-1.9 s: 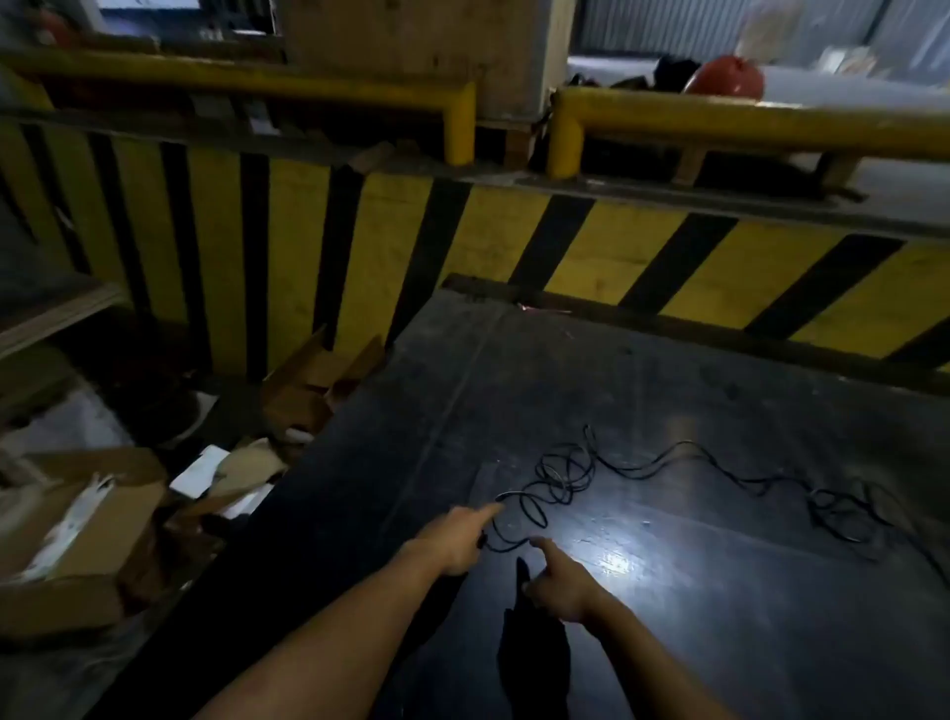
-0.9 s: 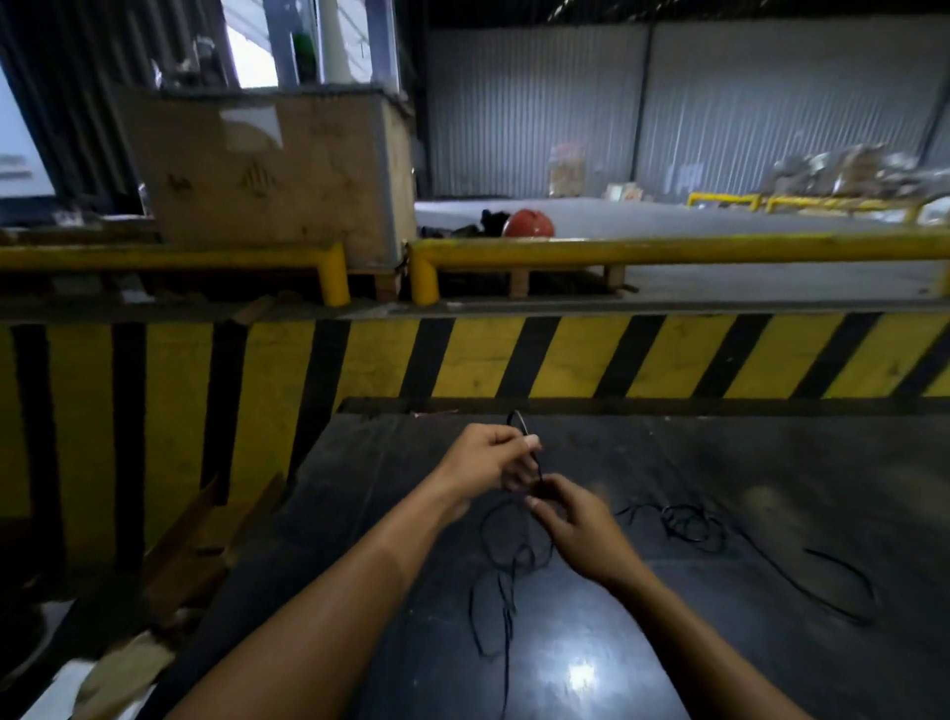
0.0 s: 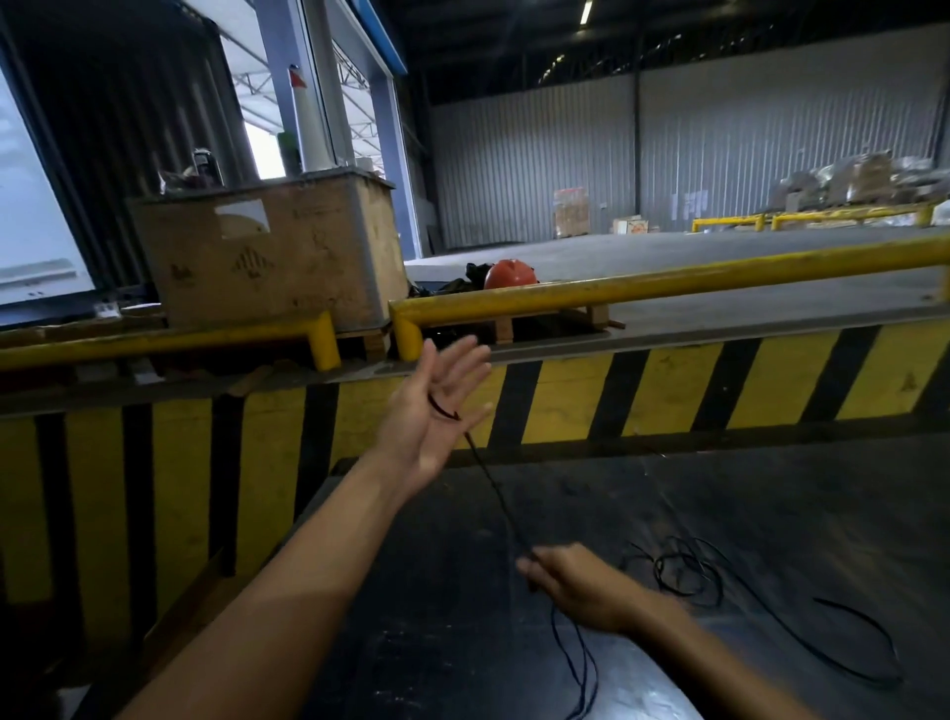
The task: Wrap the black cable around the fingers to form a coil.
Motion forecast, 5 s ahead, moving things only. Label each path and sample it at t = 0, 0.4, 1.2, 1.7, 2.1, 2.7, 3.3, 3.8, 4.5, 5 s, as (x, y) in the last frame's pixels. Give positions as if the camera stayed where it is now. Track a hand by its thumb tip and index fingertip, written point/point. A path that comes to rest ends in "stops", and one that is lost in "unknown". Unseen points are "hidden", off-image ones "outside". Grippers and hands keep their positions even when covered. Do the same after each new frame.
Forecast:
black cable: (572, 609) (676, 550) (679, 560) (526, 483) (560, 526) (510, 509) (578, 418) (557, 561) (567, 537) (556, 432)
left hand: (434, 345)/(483, 342) (493, 495)/(505, 503) (517, 486)/(529, 494) (527, 373)/(571, 364) (585, 494)/(616, 515) (538, 444)/(562, 445) (569, 346)/(623, 333) (604, 530)/(619, 553) (567, 536)/(565, 556) (579, 386)/(607, 383)
right hand: (514, 560)/(535, 589) (618, 413)/(614, 428) (609, 462)/(611, 474) (510, 600)/(524, 608) (625, 448)/(629, 452) (577, 550)/(594, 574) (564, 549)/(577, 592) (665, 447)/(679, 460) (645, 490)/(656, 508) (551, 614)/(570, 614)

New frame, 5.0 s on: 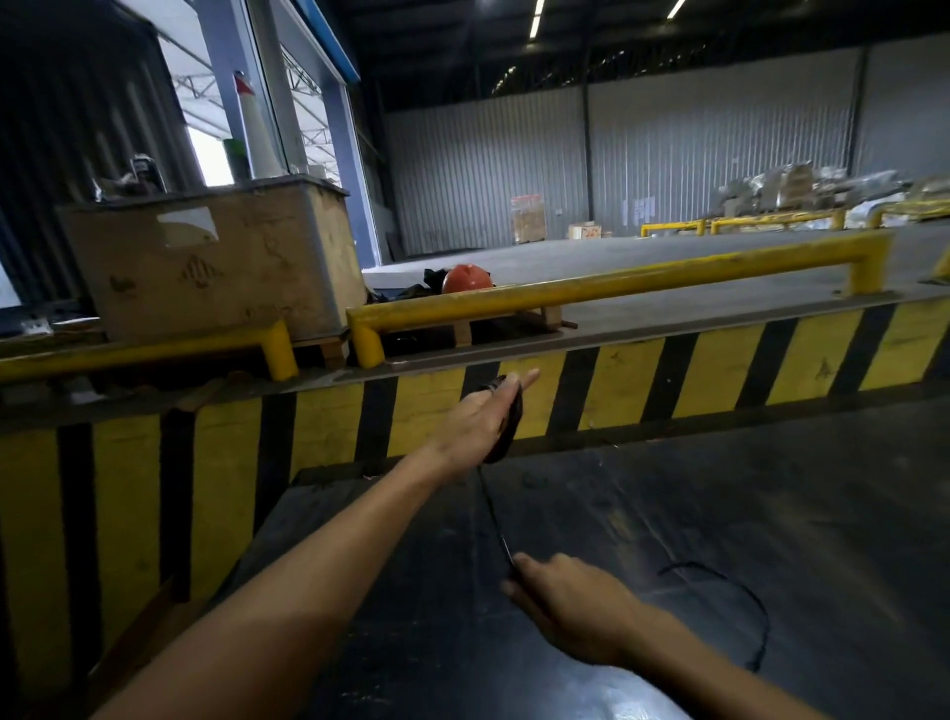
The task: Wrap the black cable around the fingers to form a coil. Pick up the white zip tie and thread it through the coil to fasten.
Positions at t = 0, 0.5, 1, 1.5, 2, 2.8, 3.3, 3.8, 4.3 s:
black cable: (505, 423) (548, 487) (506, 479) (529, 375) (502, 568) (510, 553) (483, 550) (432, 646) outside
left hand: (516, 375)/(544, 372) (559, 417)/(613, 428) (521, 442)/(540, 457) (504, 306)/(567, 297) (543, 512)/(575, 558) (539, 478)/(556, 564) (462, 446)/(467, 523) (427, 509)/(442, 593) (368, 687)/(357, 696)
right hand: (499, 586)/(519, 587) (581, 424)/(569, 442) (566, 452)/(571, 461) (535, 489)/(537, 521) (590, 440)/(596, 451) (565, 467)/(568, 493) (523, 505)/(491, 515) (451, 589)/(446, 616) outside

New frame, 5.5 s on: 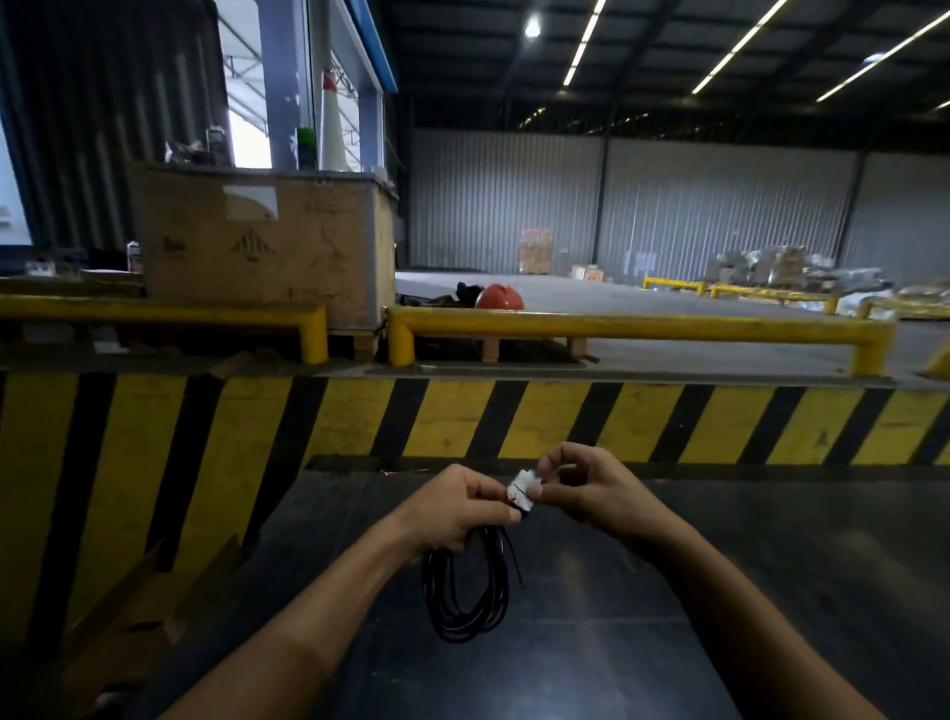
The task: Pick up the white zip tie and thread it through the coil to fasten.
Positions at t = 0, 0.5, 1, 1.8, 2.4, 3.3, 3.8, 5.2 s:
black cable: (466, 583) (467, 557) (494, 545) (522, 528) (526, 538) (535, 593) (557, 665) (502, 614)
white and black tie strap: (521, 490) (518, 473) (554, 450) (535, 477) (538, 490) (540, 552) (593, 628) (536, 621)
white and black tie strap: outside outside outside outside outside outside outside (537, 581)
left hand: (522, 515)/(528, 518) (521, 475)/(530, 491) (508, 457)/(515, 465) (495, 455)/(502, 439) (499, 465)/(506, 458) (516, 512)/(521, 516) (552, 666)/(550, 659) (510, 581)/(508, 586)
right hand: (525, 487)/(531, 480) (526, 483)/(519, 473) (571, 443)/(566, 444) (549, 456)/(534, 469) (529, 538)/(527, 453) (536, 557)/(551, 564) (577, 626)/(592, 647) (547, 574)/(542, 558)

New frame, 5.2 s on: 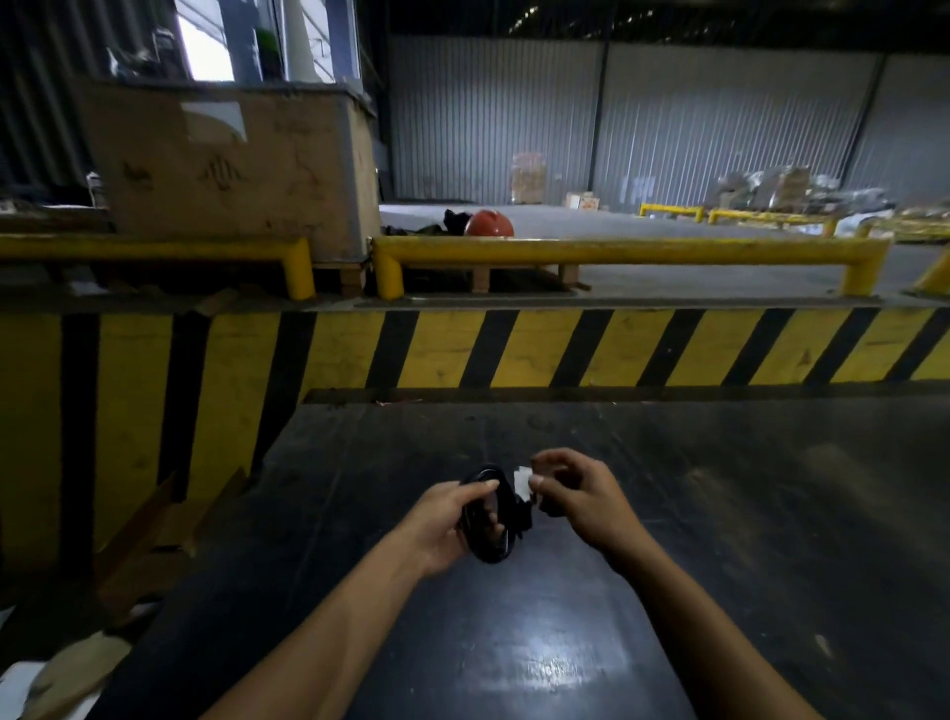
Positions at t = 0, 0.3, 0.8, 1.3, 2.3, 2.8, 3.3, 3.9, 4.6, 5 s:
black cable: (491, 515) (506, 481) (494, 465) (529, 470) (589, 480) (583, 450) (586, 454) (583, 456) (576, 470) (562, 489)
white and black tie strap: (522, 520) (538, 485) (526, 472) (565, 485) (630, 518) (616, 480) (624, 477) (624, 480) (614, 500) (594, 525)
white and black tie strap: (522, 482) (511, 428) (506, 414) (560, 401) (670, 403) (656, 378) (646, 379) (633, 401) (621, 420) (610, 446)
left hand: (498, 487)/(497, 491) (516, 447)/(530, 446) (516, 432)/(525, 439) (555, 442)/(551, 445) (620, 436)/(613, 459) (613, 393)/(599, 427) (594, 377)/(599, 413) (583, 375)/(589, 412) (582, 410)/(585, 428) (586, 421)/(576, 448)
right hand: (533, 479)/(528, 466) (528, 427)/(522, 420) (522, 440)/(512, 407) (578, 392)/(571, 406) (615, 428)/(603, 422) (612, 381)/(605, 390) (600, 398)/(596, 390) (607, 407)/(590, 396) (599, 440)/(585, 426) (606, 462)/(595, 434)

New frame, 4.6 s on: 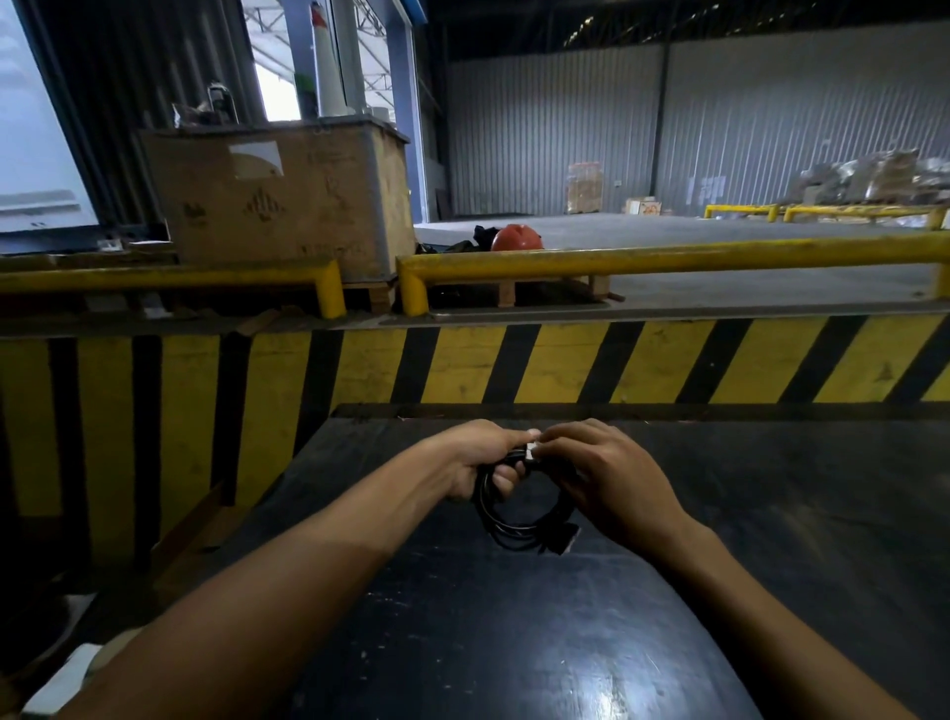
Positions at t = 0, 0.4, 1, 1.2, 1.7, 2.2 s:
black cable: (521, 500) (512, 519) (537, 567) (536, 584) (532, 606) (543, 631)
white and black tie strap: (560, 536) (544, 562) (544, 606) (548, 615) (540, 639) (534, 651)
white and black tie strap: (531, 451) (533, 477) (563, 544) (560, 563) (558, 589) (567, 618)
left hand: (539, 434)/(539, 453) (542, 446)/(532, 475) (533, 565)/(536, 573) (545, 625)/(546, 596) (530, 637)/(530, 627) (527, 639)/(528, 642)
right hand: (541, 469)/(530, 452) (542, 494)/(540, 462) (563, 566)/(564, 559) (558, 582)/(560, 582) (558, 612)/(558, 604) (562, 632)/(570, 644)

